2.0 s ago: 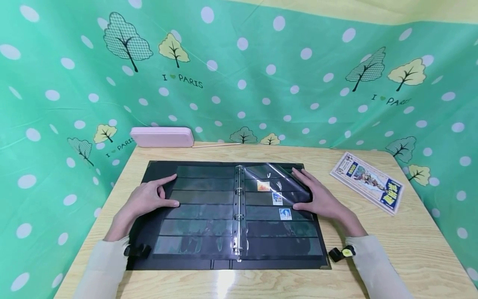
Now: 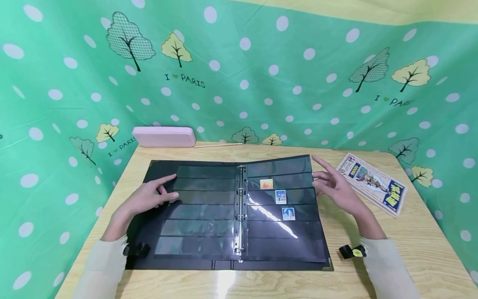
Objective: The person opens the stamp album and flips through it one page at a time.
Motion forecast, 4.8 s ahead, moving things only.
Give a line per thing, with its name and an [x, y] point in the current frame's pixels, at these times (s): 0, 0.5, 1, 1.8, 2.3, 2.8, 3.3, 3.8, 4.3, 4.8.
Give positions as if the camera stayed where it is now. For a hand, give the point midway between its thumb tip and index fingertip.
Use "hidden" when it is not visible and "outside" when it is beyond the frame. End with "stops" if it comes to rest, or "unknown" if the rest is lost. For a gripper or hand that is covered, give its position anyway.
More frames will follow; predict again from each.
black album page with three stamps: [282, 208] [278, 205] [266, 211] [255, 203] [232, 200] [214, 203] [211, 203] [207, 203] [197, 207] [200, 210]
left hand: [173, 186] [201, 182] [232, 193] [230, 195] [202, 178] [188, 171] [184, 167] [176, 163] [167, 169] [168, 179]
right hand: [313, 169] [314, 165] [303, 177] [294, 189] [297, 173] [299, 171] [292, 194] [291, 195] unknown

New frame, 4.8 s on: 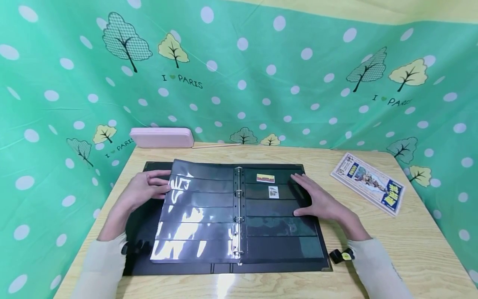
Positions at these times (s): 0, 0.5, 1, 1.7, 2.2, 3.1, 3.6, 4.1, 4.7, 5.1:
left hand: [166, 180] [167, 184] [168, 185] [177, 186] stops

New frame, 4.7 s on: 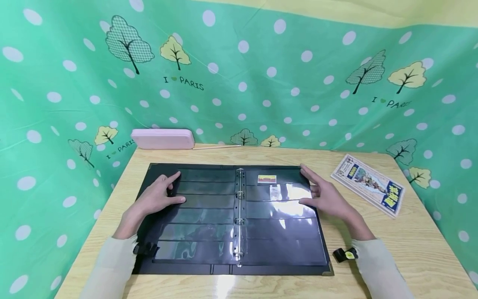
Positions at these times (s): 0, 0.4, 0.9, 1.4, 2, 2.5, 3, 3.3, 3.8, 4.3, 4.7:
black album page with yellow and white stamps: [282, 213] [281, 213] [282, 210] [276, 208] [264, 214] [253, 208] [249, 207] [229, 204] [213, 208] [211, 206] [209, 206]
right hand: [299, 183] [306, 180] [313, 175] [302, 176] [300, 179] [279, 192] [285, 189] [295, 177] [292, 180] [289, 195] [288, 198]

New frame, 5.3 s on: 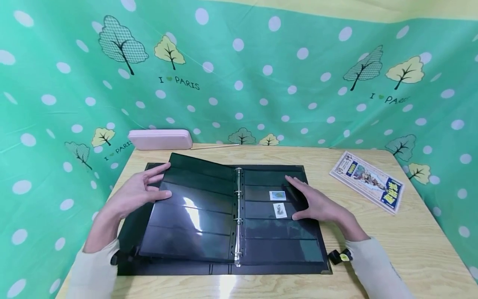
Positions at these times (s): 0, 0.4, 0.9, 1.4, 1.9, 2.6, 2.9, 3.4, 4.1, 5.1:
left hand: [165, 179] [169, 191] [170, 191] [170, 190] [174, 185] stops

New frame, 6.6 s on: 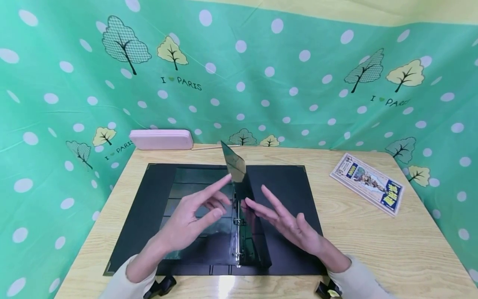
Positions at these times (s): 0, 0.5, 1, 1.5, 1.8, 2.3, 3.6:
black album page with blue and white stamps: [245, 208] [237, 206] [215, 203] [212, 203] [211, 203] [196, 206] [199, 214]
left hand: [223, 194] [220, 203] [194, 184] [193, 186] [192, 183] [173, 180] [166, 195]
right hand: [278, 197] [282, 195] [291, 177] [288, 197] stops

